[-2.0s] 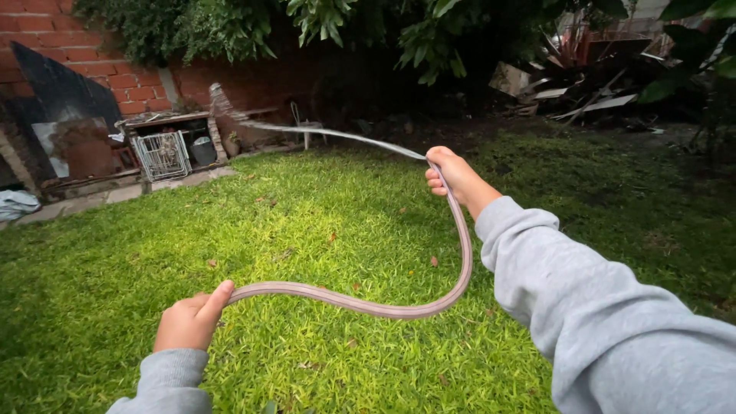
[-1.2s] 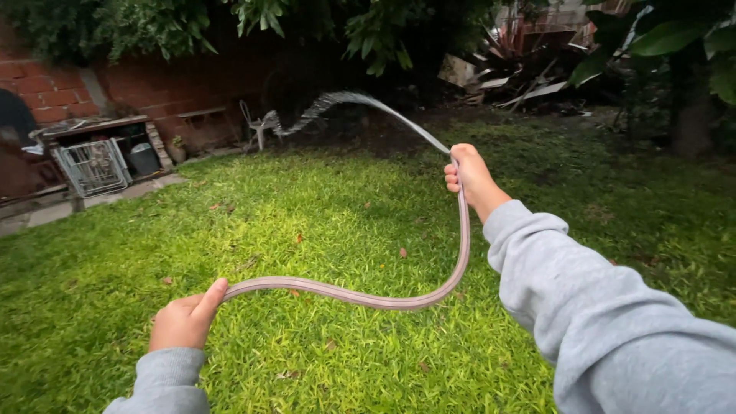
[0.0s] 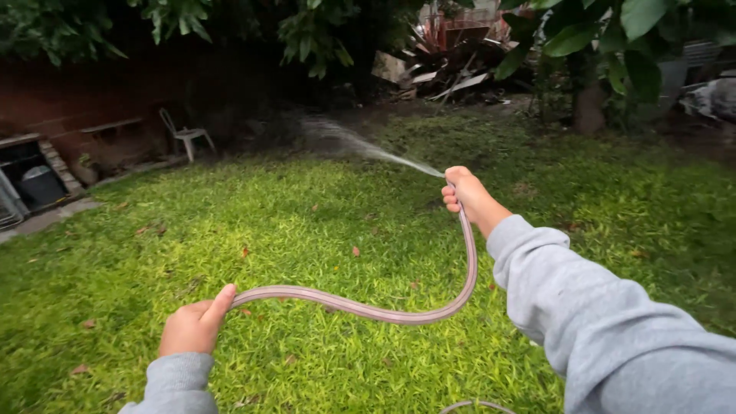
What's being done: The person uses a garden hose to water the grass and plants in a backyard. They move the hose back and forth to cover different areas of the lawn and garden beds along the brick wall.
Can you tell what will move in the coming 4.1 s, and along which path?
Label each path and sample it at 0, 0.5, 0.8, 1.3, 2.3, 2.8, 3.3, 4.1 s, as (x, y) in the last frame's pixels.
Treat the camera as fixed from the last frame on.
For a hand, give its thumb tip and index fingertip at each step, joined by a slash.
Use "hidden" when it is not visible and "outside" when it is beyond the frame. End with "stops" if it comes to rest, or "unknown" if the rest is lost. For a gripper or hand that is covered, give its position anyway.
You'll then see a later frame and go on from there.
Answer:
pinkish garden hose: (389, 316) (424, 311) (445, 310) (485, 310) (610, 325) (573, 322) (545, 332) (546, 334)
left hand: (228, 290)/(228, 313) (277, 272)/(275, 303) (305, 267)/(303, 293) (350, 262)/(337, 285) (468, 245)/(453, 269) (433, 252)/(418, 275) (407, 252)/(394, 273) (398, 256)/(390, 281)
right hand: (451, 175)/(448, 172) (492, 177)/(490, 174) (509, 172)/(503, 171) (566, 188)/(562, 186) outside (694, 204)/(689, 202) (699, 224)/(697, 219) (708, 224)/(698, 221)

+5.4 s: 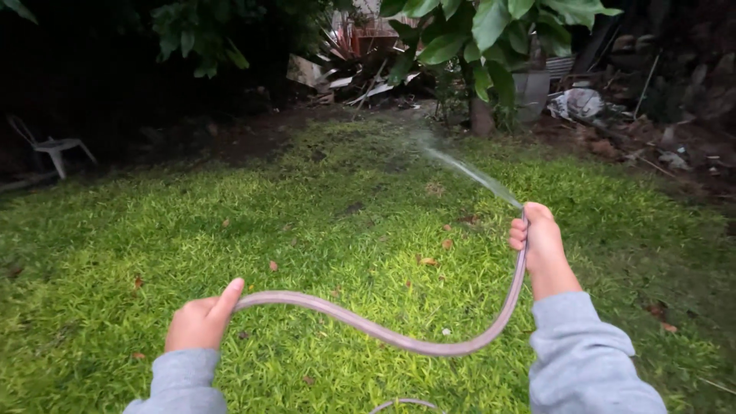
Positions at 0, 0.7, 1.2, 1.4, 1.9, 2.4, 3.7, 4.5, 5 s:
pinkish garden hose: (408, 344) (385, 352) (402, 349) (426, 352) (453, 364) (459, 362) (529, 384) (537, 387) (582, 402)
left hand: (238, 286)/(236, 323) (198, 296)/(211, 334) (222, 300)/(228, 333) (249, 291)/(251, 324) (283, 288)/(288, 323) (291, 286)/(293, 325) (373, 278)/(373, 313) (378, 278)/(376, 313) (421, 276)/(409, 304)
right hand: (532, 207)/(528, 204) (502, 215)/(496, 214) (556, 242)/(556, 237) (597, 252)/(595, 249) (636, 275)/(624, 265) (642, 280)/(643, 281) outside outside outside

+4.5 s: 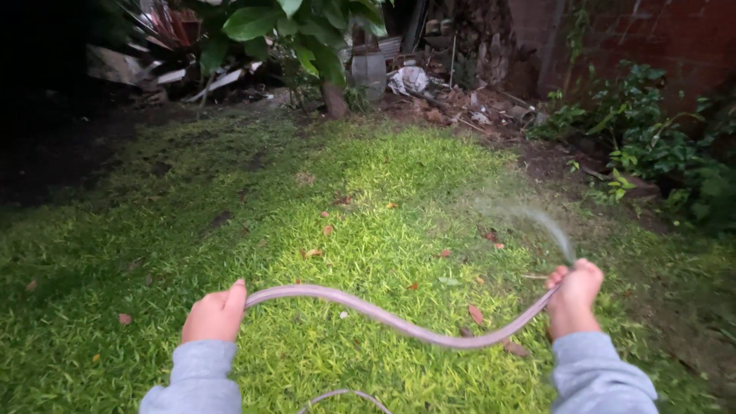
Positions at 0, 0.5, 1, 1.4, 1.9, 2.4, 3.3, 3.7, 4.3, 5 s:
pinkish garden hose: (405, 328) (440, 325) (460, 311) (500, 295) (534, 280) (548, 231) (576, 197) (613, 167) (620, 160) (580, 138)
left hand: (238, 282)/(246, 318) (286, 265)/(282, 296) (326, 241)/(323, 273) (368, 224)/(363, 244) (406, 207)/(404, 229) (432, 175)/(429, 197) (473, 147)/(468, 169) (512, 125)/(507, 146) (527, 118)/(523, 139) (498, 104)/(493, 124)
right hand: (582, 262)/(580, 257) (635, 280)/(635, 278) (631, 280)/(630, 280) (712, 279)/(715, 280) outside outside outside outside outside (735, 102)/outside

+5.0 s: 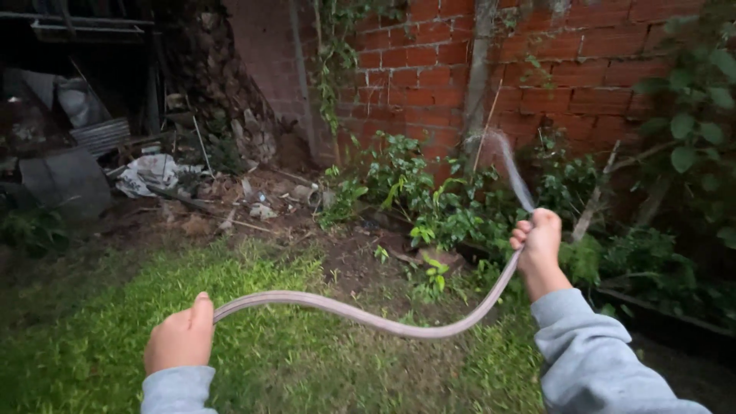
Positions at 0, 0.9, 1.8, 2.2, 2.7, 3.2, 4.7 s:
pinkish garden hose: (385, 324) (364, 294) (435, 312) (484, 330) (606, 370) outside outside
left hand: (200, 299)/(209, 338) (195, 275)/(207, 303) (277, 260)/(280, 294) (318, 264)/(321, 295) (370, 276)/(373, 310) (438, 301)/(429, 335) (507, 328)/(495, 369)
right hand: (539, 214)/(541, 212) (521, 190)/(523, 191) (648, 232)/(649, 232) outside outside outside outside

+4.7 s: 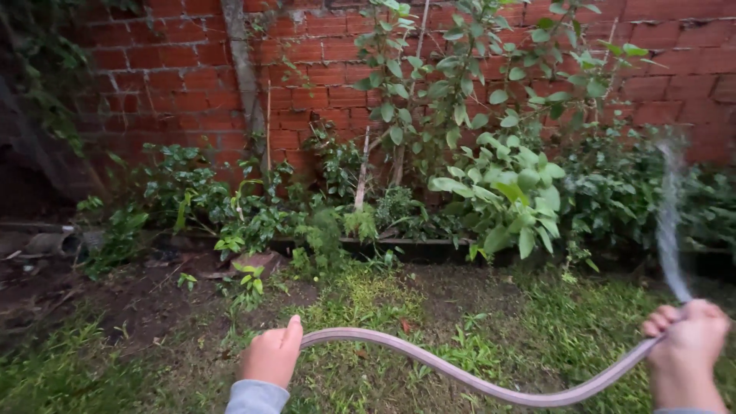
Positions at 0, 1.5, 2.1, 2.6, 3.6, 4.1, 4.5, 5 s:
pinkish garden hose: (483, 386) outside outside outside outside outside outside outside
left hand: (292, 320)/(294, 360) outside outside outside outside outside outside outside
right hand: (690, 305)/(705, 302) (498, 351)/(498, 350) (499, 407)/(499, 403) (484, 404)/(482, 409) outside outside outside outside

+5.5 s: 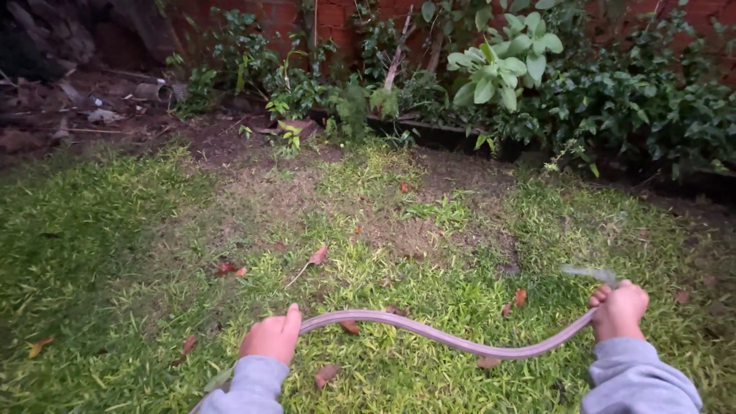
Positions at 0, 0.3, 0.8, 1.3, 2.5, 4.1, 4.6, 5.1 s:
pinkish garden hose: (449, 340) (442, 338) (437, 332) (433, 330) (339, 347) outside outside outside
left hand: (292, 310)/(296, 335) (284, 309)/(291, 337) (277, 309)/(282, 341) (272, 310)/(277, 340) (142, 394)/outside unknown
right hand: (628, 284)/(626, 284) (610, 275)/(599, 273) (600, 259)/(591, 256) (592, 250)/(581, 248) (419, 215)/(419, 219) (205, 256)/(208, 265) (183, 263)/(188, 274) (180, 228)/(178, 233)

